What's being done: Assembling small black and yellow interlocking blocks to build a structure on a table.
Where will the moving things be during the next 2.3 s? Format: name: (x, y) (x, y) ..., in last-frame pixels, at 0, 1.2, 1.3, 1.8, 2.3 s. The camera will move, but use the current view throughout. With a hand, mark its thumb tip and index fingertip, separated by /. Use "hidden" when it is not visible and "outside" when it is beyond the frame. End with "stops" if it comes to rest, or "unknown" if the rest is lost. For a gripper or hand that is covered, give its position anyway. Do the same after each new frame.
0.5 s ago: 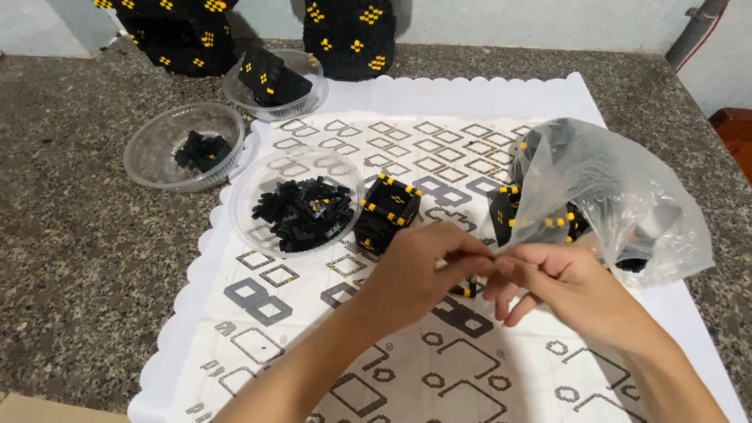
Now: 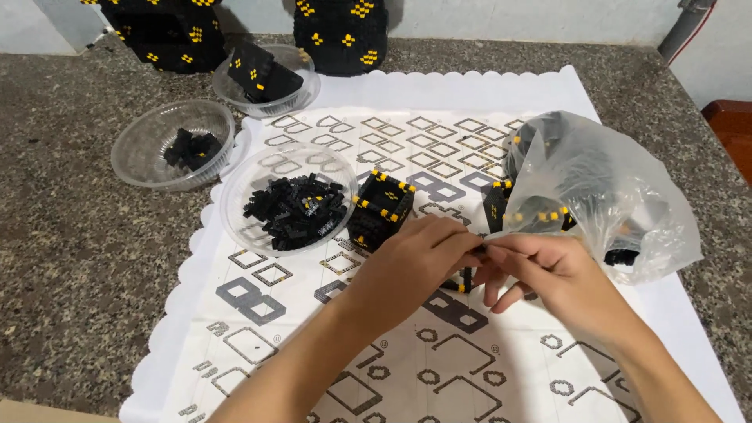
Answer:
left hand: (473, 256)/(478, 242) (475, 258)/(488, 251) (477, 259)/(497, 250) (475, 269)/(486, 263) (457, 255)/(478, 247)
right hand: (495, 253)/(467, 262) (480, 260)/(471, 255) (485, 267)/(475, 260) (485, 269)/(478, 266) (466, 306)/(463, 311)

